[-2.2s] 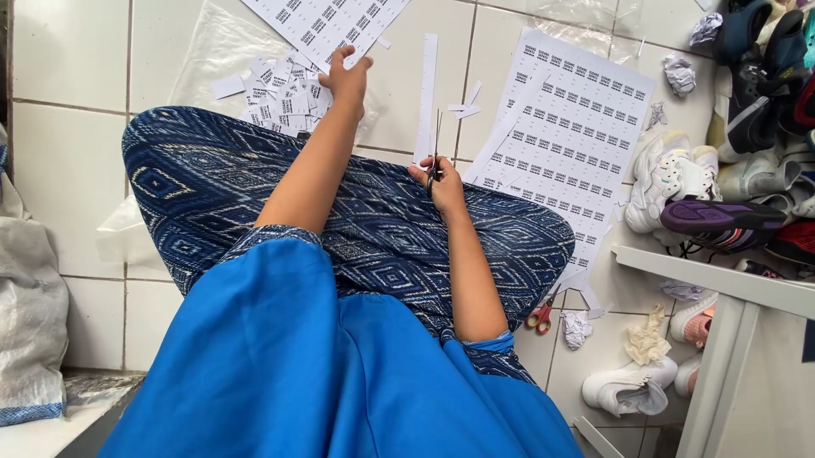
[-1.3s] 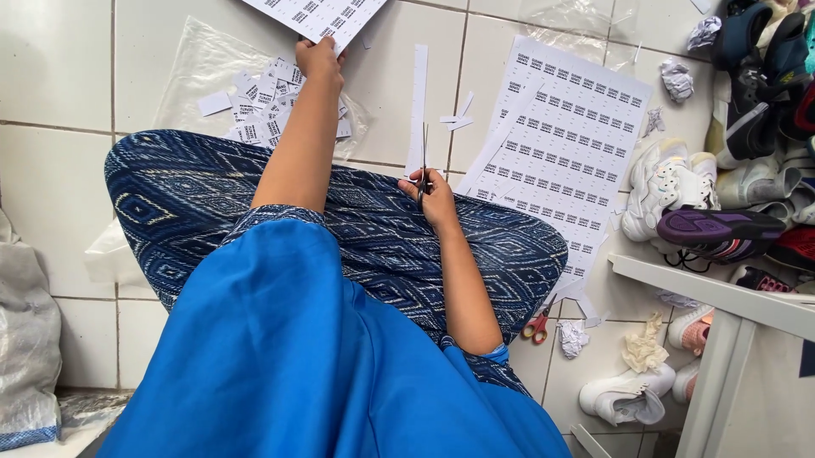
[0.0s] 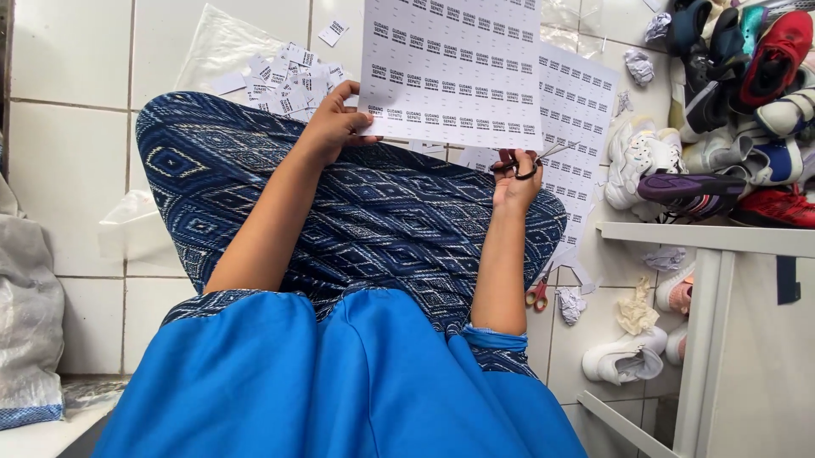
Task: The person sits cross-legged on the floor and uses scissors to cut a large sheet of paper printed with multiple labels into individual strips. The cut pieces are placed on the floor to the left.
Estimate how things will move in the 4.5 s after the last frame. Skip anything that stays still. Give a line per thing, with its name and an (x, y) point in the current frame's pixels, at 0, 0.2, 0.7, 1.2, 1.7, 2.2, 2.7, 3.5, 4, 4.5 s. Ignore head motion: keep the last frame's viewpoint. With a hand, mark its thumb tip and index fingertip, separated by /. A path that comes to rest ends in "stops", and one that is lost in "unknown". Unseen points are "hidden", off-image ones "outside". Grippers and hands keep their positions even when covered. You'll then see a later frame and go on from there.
white printed label sheet: (451, 64) (465, 71) (453, 88) (476, 98) (501, 84) (459, 79) (455, 89) (457, 95) stops
black-handled scissors: (530, 163) (537, 168) (516, 184) (533, 190) (494, 156) (470, 169) (472, 159) (467, 160) (464, 156) (458, 158)
left hand: (372, 121)/(370, 99) (384, 127)/(386, 105) (371, 112)/(369, 82) (364, 57)/(366, 48) (424, 136)/(407, 105) (399, 137)/(387, 114) (390, 138)/(378, 124) (384, 148)/(361, 128) (379, 146)/(372, 135) (377, 144)/(372, 134)
right hand: (518, 151)/(526, 157) (539, 148)/(540, 160) (495, 175)/(516, 165) (512, 181)/(517, 181) (479, 136)/(500, 141) (446, 161)/(460, 167) (445, 153)/(462, 147) (439, 161)/(460, 146) (442, 156)/(455, 147) (439, 156)/(448, 150)

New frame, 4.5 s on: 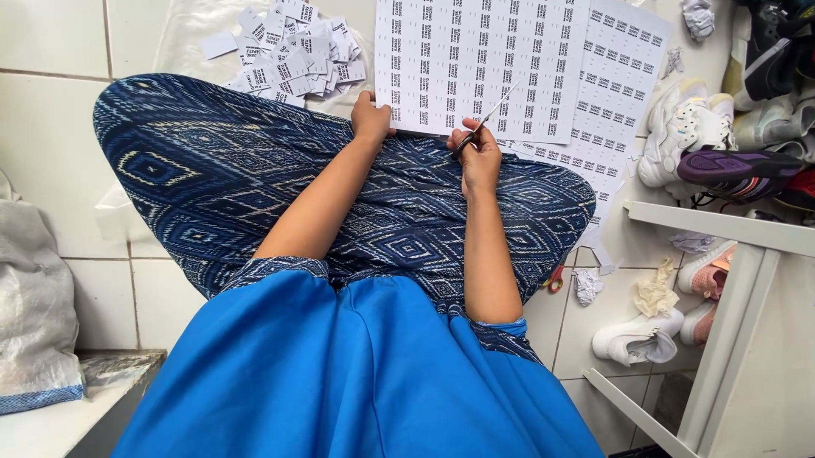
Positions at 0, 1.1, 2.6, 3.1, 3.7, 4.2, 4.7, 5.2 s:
white printed label sheet: (479, 56) (481, 54) (483, 54) (484, 50) (484, 34) (484, 33) (484, 41) (484, 46)
black-handled scissors: (476, 131) (435, 154) (434, 137) stops
left hand: (385, 110)/(380, 98) (401, 97)/(398, 80) (419, 113)/(415, 99) (420, 111)/(413, 98) (420, 114)/(411, 101) (419, 113)/(411, 103) (424, 112)/(417, 106) (424, 112)/(418, 106)
right hand: (455, 130)/(465, 121) (420, 165)/(423, 166) (421, 140)/(412, 143) (424, 134)/(416, 139) stops

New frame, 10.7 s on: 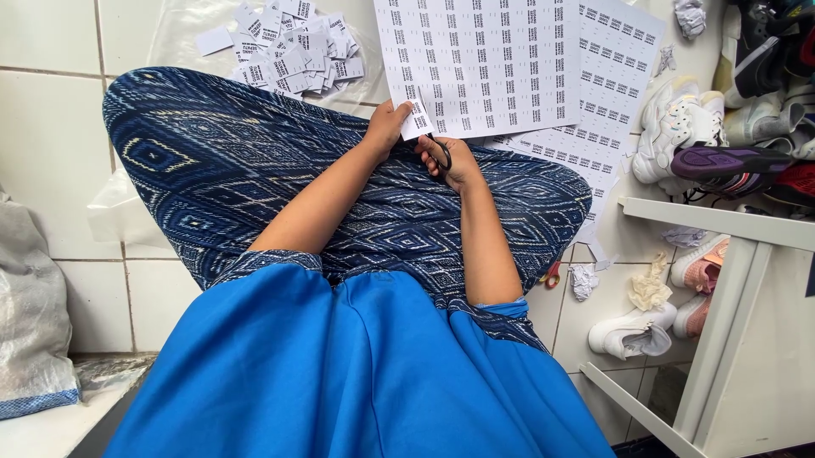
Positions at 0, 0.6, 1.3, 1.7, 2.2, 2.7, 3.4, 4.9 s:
white printed label sheet: (478, 55) (476, 55) (477, 55) (483, 61) (487, 68) stops
black-handled scissors: (433, 141) (432, 143) (431, 144) (433, 148) (443, 145) (453, 142) (421, 79) (496, 79)
left hand: (415, 102)/(416, 105) (415, 103)/(416, 106) (415, 103)/(416, 106) (412, 97)/(413, 100) (509, 148)/(546, 135) (589, 446)/(581, 427) (585, 311)/(614, 293) (414, 73)/(409, 73)
right hand: (417, 132)/(419, 150) (410, 137)/(417, 151) (413, 138)/(416, 154) (423, 148)/(419, 162) (446, 161)/(440, 160) (443, 141)/(433, 149) (404, 118)/(427, 86) (469, 97)/(494, 91)

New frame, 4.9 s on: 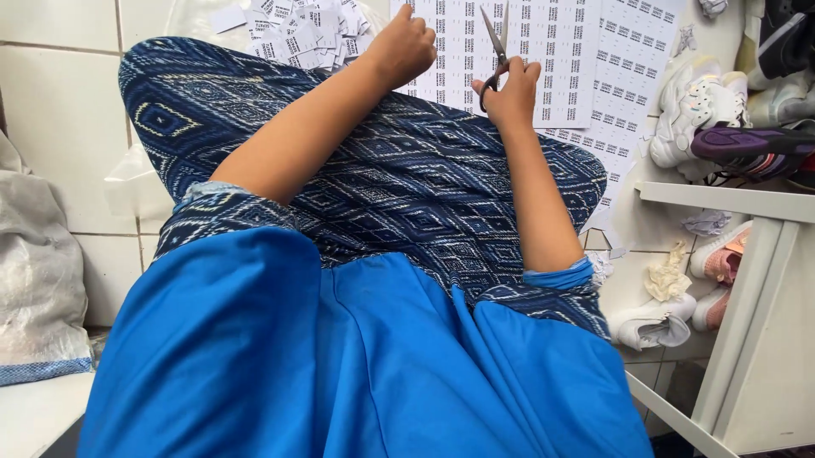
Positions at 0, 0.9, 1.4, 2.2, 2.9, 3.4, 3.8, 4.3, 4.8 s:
black-handled scissors: (502, 61) (461, 93) (439, 123) (458, 94) (447, 108) (452, 106) (452, 105) (451, 109) (452, 112)
left hand: (420, 56)/(415, 56) (415, 75)/(389, 55) (399, 90)/(379, 65) (404, 82)/(405, 67) (416, 94)/(424, 87) (421, 97)/(424, 92) (426, 95)/(429, 94) (416, 75)/(421, 75) (417, 76)/(422, 76)
right hand: (475, 80)/(500, 73) (435, 103)/(450, 103) (418, 120)/(424, 126) (445, 94)/(443, 107) (442, 105)/(431, 117) (453, 89)/(438, 116) (443, 92)/(441, 113) (438, 101)/(432, 112) (438, 104)/(433, 116)

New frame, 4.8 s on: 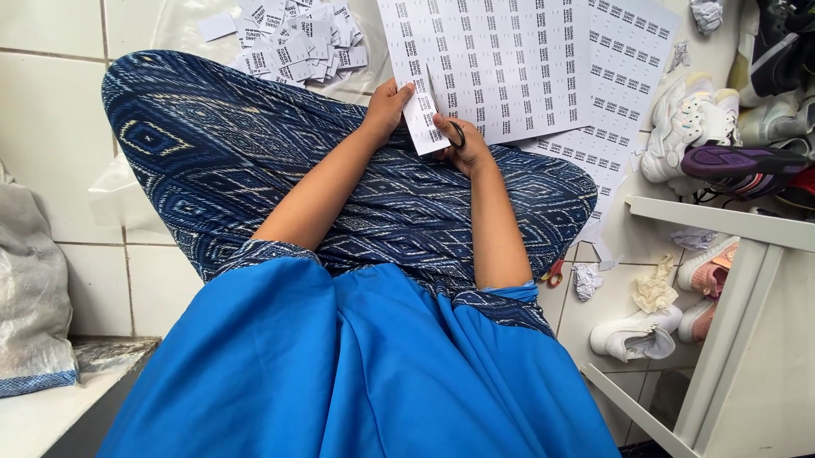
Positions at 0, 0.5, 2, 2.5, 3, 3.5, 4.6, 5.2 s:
left hand: (412, 84)/(417, 84) (411, 84)/(418, 83) (417, 91)/(421, 97) (413, 88)/(418, 89) (413, 88)/(419, 91) (417, 90)/(420, 96) (419, 90)/(422, 97) (422, 94)/(425, 101)

